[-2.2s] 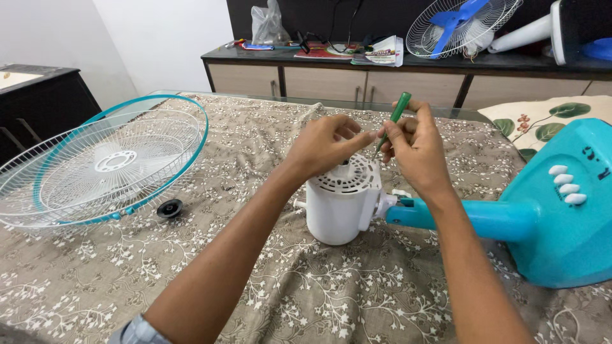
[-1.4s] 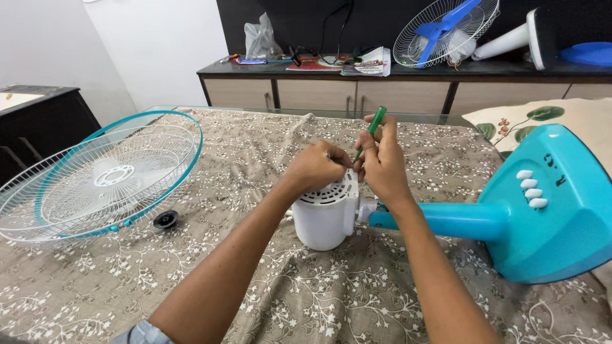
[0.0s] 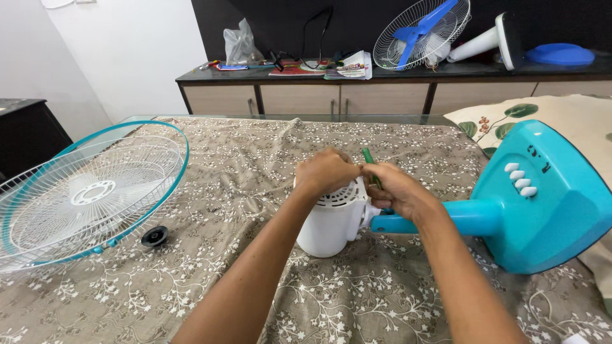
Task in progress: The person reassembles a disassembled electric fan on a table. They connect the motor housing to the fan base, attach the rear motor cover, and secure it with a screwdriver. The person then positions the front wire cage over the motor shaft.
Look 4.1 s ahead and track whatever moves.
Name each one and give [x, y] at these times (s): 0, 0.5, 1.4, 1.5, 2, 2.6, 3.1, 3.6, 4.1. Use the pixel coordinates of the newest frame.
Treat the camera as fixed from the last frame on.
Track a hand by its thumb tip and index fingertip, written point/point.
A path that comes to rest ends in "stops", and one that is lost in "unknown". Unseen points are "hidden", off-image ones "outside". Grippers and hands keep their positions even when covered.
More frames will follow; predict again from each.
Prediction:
green-handled screwdriver: [372, 169] [366, 172] [366, 173] [378, 167] [375, 130] [376, 139] [373, 141] [361, 141] [367, 133]
left hand: [358, 172]/[351, 169] [342, 164]/[344, 162] [345, 176]/[348, 168] stops
right hand: [363, 167]/[366, 178] [359, 171]/[358, 178] [356, 175]/[350, 174] [363, 164]/[358, 171] [370, 121]/[364, 142] [370, 129]/[366, 152] [369, 129]/[364, 152] [354, 135]/[361, 156] [362, 129]/[363, 151]

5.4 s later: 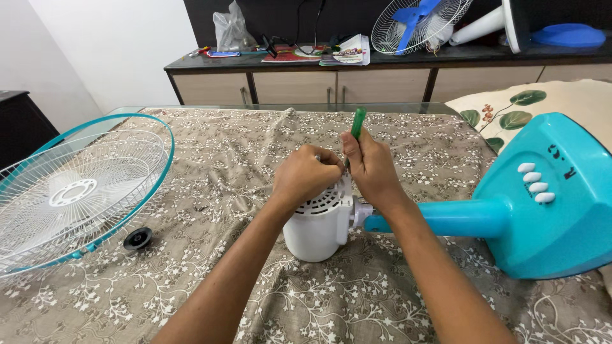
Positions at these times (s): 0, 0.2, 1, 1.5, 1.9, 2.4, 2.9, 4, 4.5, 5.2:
green-handled screwdriver: [353, 139] [353, 136] [357, 135] [353, 138] [350, 140] [376, 115] [375, 137] [363, 183] [353, 196] [348, 193]
left hand: [335, 174]/[338, 169] [334, 174]/[338, 169] [335, 172]/[338, 167] [338, 169]/[337, 167] [331, 168]/[337, 165] [329, 175]/[338, 172] [327, 153]/[328, 163] [306, 137]/[317, 161] [307, 139]/[317, 159] [322, 162]/[320, 165]
right hand: [343, 135]/[345, 144] [345, 134]/[346, 145] [349, 130]/[349, 147] [345, 137]/[343, 140] [341, 138]/[341, 136] [367, 112]/[366, 136] [359, 130]/[355, 149] [353, 190]/[348, 184] [342, 203]/[348, 195] [336, 208]/[343, 199]

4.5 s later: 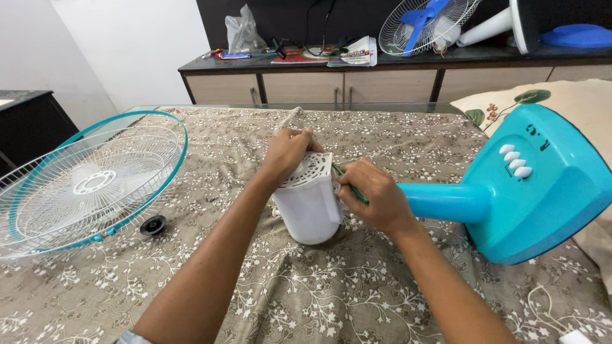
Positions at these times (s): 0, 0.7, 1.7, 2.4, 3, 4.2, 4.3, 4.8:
green-handled screwdriver: [350, 183] [345, 180] [376, 171] [383, 204] [405, 202] [418, 198] [415, 196] [376, 218]
teal fan stand with white motor housing: [440, 202] [440, 201] [449, 206] [454, 208] [447, 207] [450, 201] [448, 203] [447, 207]
left hand: [309, 131]/[318, 150] [323, 153]/[321, 155] [339, 144]/[330, 154] [307, 129]/[305, 120] [328, 224]/[283, 167] [336, 229]/[287, 162] [335, 231]/[284, 167] [309, 230]/[297, 189]
right hand: [340, 190]/[346, 182] [335, 194]/[341, 186] [366, 156]/[374, 170] [364, 205]/[373, 188] [387, 188]/[403, 185] [401, 182]/[412, 184] [395, 184]/[406, 184] [372, 216]/[366, 200]

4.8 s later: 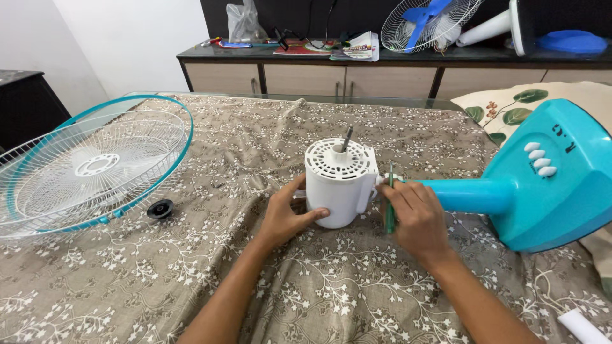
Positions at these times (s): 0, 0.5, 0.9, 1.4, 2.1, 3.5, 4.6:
green-handled screwdriver: [390, 204] [362, 237] [364, 232] [334, 263] [325, 254] stops
left hand: [327, 214]/[313, 174] [295, 190]/[298, 185] [298, 185]/[298, 192] [295, 194]/[291, 171] [296, 190]/[300, 183] [299, 196]/[299, 190] [298, 200]/[300, 188]
right hand: [389, 201]/[385, 185] [372, 235]/[360, 227] [370, 237]/[360, 226] [318, 295]/[314, 257] [391, 208]/[402, 171] [391, 204]/[400, 165] [392, 204]/[402, 165]

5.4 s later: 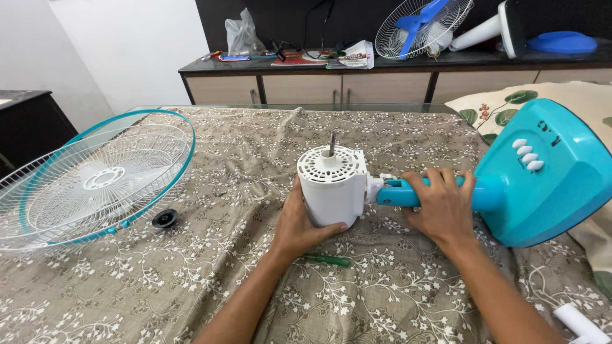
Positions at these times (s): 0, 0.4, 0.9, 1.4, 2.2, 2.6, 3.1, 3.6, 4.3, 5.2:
teal fan stand with white motor housing: [453, 193] [457, 197] [454, 202] [456, 202] [449, 203] [437, 204] stops
white wire fan cage: [103, 178] [103, 178] [103, 178] [103, 178] [103, 178] [103, 178] [103, 178] [102, 180] [192, 139] [327, 116]
left hand: [345, 230]/[299, 169] [343, 228]/[299, 166] [340, 233]/[305, 175] [340, 234]/[302, 170] [334, 218]/[301, 171] [272, 177]/[257, 161] [153, 205]/[125, 167] [131, 197]/[143, 188] [225, 190]/[215, 174] [296, 233]/[302, 229]
right hand: [405, 210]/[406, 176] [410, 214]/[406, 177] [403, 217]/[401, 181] [403, 217]/[401, 183] [357, 219]/[375, 180] [349, 226]/[351, 211] [348, 232]/[353, 224] [349, 231]/[353, 221] [353, 231]/[355, 222] [544, 172]/[465, 134]

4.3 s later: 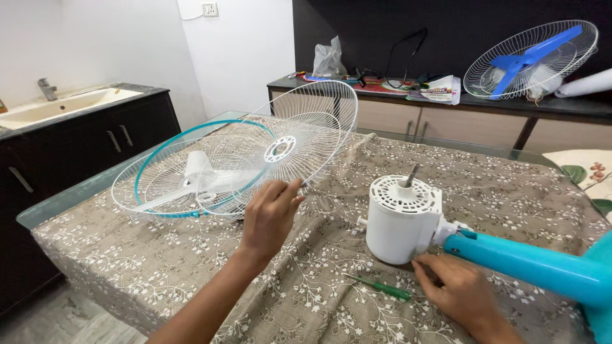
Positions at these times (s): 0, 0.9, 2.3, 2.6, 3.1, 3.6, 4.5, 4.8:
white wire fan cage: [280, 149] [419, 154] [413, 167] [410, 168] [407, 166] [398, 157] [253, 163] [231, 169]
left hand: [304, 199]/[300, 184] [368, 254]/[375, 252] [307, 170]/[330, 156] [313, 172]/[331, 178] [311, 177]/[334, 163] [292, 166]/[324, 152] [285, 185]/[312, 171] [282, 189]/[309, 172]
right hand: [418, 268]/[422, 260] outside/[573, 195] [597, 226]/[534, 195] outside/[531, 201] outside/[529, 190] outside/[524, 179] [315, 186]/[343, 172] [277, 185]/[310, 175]

